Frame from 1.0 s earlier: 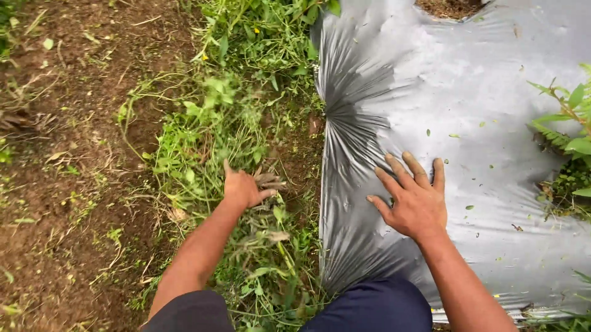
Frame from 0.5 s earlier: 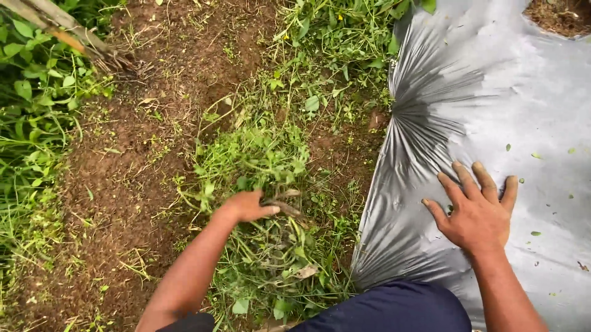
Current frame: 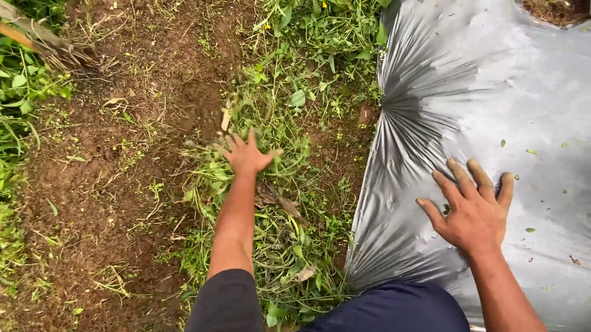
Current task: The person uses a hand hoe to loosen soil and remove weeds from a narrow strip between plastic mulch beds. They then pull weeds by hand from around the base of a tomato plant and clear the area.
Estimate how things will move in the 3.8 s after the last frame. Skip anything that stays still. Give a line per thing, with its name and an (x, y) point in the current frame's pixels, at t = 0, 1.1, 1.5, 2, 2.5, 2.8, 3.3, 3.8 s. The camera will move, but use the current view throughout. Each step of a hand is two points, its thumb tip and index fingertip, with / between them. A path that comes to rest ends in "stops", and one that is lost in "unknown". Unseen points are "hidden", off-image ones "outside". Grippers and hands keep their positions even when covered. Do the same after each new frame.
bunch of pulled green weeds: (257, 203) (263, 206) (275, 230) (281, 216) (264, 190) stops
left hand: (283, 150)/(251, 127) (312, 179)/(306, 164) (262, 170)/(240, 153) (277, 203)/(255, 175) (341, 160)/(331, 126) (354, 171)/(343, 153) (380, 227)/(372, 199) (399, 257)/(393, 226)
right hand: (418, 198)/(436, 173) (421, 192)/(439, 168) (423, 194)/(442, 169) (424, 199)/(442, 172) (426, 199)/(445, 171) (426, 198)/(444, 172) (434, 230)/(447, 203) outside

